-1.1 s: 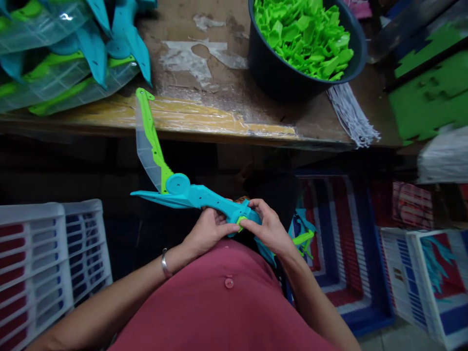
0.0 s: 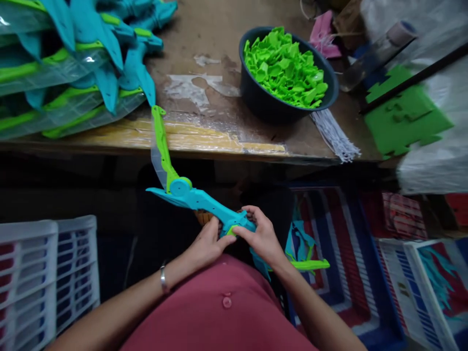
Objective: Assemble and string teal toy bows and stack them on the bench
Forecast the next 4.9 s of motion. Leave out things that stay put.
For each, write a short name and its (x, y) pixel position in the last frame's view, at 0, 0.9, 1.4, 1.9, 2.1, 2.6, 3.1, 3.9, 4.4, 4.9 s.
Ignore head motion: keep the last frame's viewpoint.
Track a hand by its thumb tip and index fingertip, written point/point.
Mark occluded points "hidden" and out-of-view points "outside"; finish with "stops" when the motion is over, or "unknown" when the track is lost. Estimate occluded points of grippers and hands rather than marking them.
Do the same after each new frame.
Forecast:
teal toy bow with green limbs: (235, 222) (227, 253) (227, 220) (225, 214) (225, 218) (234, 232) (233, 238) (234, 239) (234, 236) (215, 223)
small green plastic cap: (233, 230) (232, 253) hidden hidden hidden hidden hidden hidden (242, 234) (214, 226)
small green plastic cap: hidden hidden hidden hidden (251, 198) (249, 236) (240, 245) (236, 245) hidden hidden
left hand: (235, 237)/(229, 225) (227, 253)/(239, 227) (228, 228)/(230, 213) (228, 223)/(226, 208) (230, 227)/(226, 209) (240, 243)/(238, 230) (243, 250)/(240, 239) (241, 246)/(240, 236) (226, 221)/(239, 220) (215, 214)/(219, 209)
right hand: (235, 227)/(240, 211) (234, 246)/(231, 248) (283, 83)/(285, 87) unknown

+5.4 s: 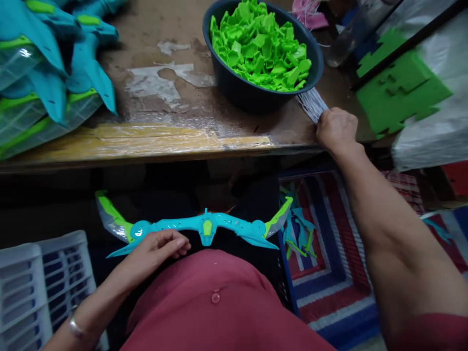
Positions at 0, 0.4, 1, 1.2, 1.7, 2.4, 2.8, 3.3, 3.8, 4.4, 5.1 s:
teal toy bow with green limbs: (207, 224) (207, 224) (207, 224) (207, 224) (207, 224) (190, 239) (190, 237) (190, 239) (195, 240) (209, 239) (141, 276)
small green plastic cap: (207, 227) (207, 227) (207, 227) (207, 227) (207, 227) hidden hidden hidden hidden (210, 244) hidden
white bow string: hidden (248, 175) (287, 251) (290, 259) (282, 270) (282, 263) (280, 259) (280, 259) (279, 259) (273, 266) (137, 259)
left hand: (191, 239)/(189, 248) (234, 199)/(241, 203) (245, 287)/(226, 304) (240, 287)/(222, 304) (238, 268)/(237, 266) (217, 238)/(212, 223) (217, 238)/(214, 223) (217, 240)/(213, 224) (222, 239)/(220, 222) (82, 201)/(94, 201) (100, 277)/(154, 259)
right hand: (315, 116)/(320, 128) (259, 206)/(257, 212) (285, 200)/(281, 193) (306, 196)/(299, 191) (320, 226)/(316, 221) (316, 210)/(309, 213) (301, 196)/(295, 199) (301, 197)/(295, 200) (297, 198)/(292, 198) (300, 209)/(301, 214) (145, 249)/(138, 271)

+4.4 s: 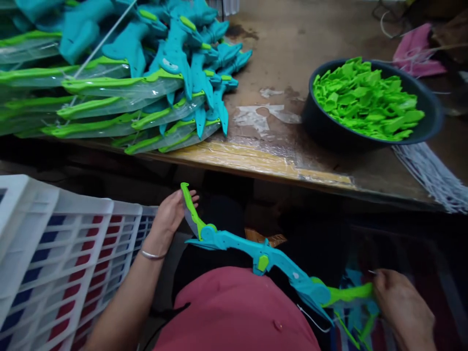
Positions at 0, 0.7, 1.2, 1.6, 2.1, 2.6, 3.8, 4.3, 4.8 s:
teal toy bow with green limbs: (263, 257) (247, 263) (251, 277) (249, 268) (249, 260) (268, 280) (306, 297) (303, 296) (291, 295)
white bow string: (322, 328) (248, 247) (248, 262) (279, 271) (325, 284) (380, 300) (416, 327) (410, 325) (404, 323)
left hand: (185, 188)/(186, 189) (233, 248)/(246, 253) (242, 256)/(250, 259) (242, 249)/(248, 253) (243, 241)/(254, 249) (256, 226)/(267, 229) (271, 234)/(274, 242) (275, 234)/(274, 242) (280, 234)/(280, 242)
right hand: (376, 272)/(376, 279) (256, 242)/(246, 256) (259, 261)/(248, 269) (258, 263)/(245, 266) (259, 260)/(251, 261) (267, 235)/(260, 232) (303, 248)/(290, 245) (285, 251)/(277, 249) (290, 242)/(284, 247)

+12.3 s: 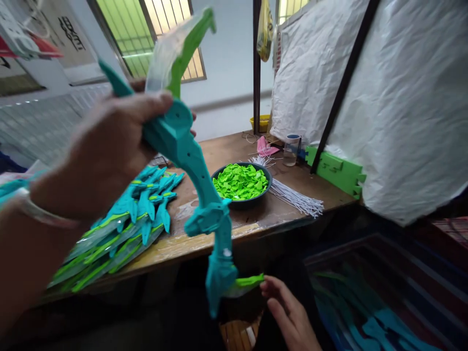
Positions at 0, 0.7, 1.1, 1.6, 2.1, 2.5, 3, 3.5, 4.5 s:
teal toy bow with green limbs: hidden (228, 272) (239, 324) (240, 342) (232, 333) (223, 331) (227, 334) (229, 336) (230, 337)
small green plastic cap: hidden hidden hidden hidden (228, 176) (235, 315) (234, 339) stops
right hand: (270, 298)/(263, 279) (268, 311)/(262, 282) (264, 302)/(258, 290) (226, 186)/(225, 186) (230, 177)/(229, 177) (237, 313)/(233, 307) (231, 349)/(231, 329) (231, 344)/(229, 327) (232, 349)/(228, 332)

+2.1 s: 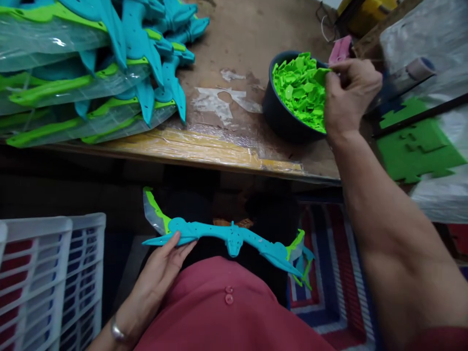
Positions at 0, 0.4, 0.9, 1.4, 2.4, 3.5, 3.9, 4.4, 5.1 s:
small green plastic cap: (323, 73) (247, 232) (240, 245) (235, 242) (235, 243) (231, 244) (232, 253) (231, 249) (236, 246)
left hand: (181, 234)/(185, 223) (211, 256)/(215, 246) (229, 239)/(235, 228) (230, 242)/(234, 227) (229, 242)/(232, 228) (233, 247)/(228, 240) (236, 252)/(232, 240) (235, 247)/(227, 240) (223, 249)/(244, 241)
right hand: (325, 78)/(321, 77) (251, 233)/(246, 226) (237, 250)/(237, 237) (235, 246)/(233, 234) (235, 248)/(233, 238) (232, 252)/(235, 233) (232, 249)/(237, 243) (232, 243)/(234, 241) (323, 127)/(314, 127)

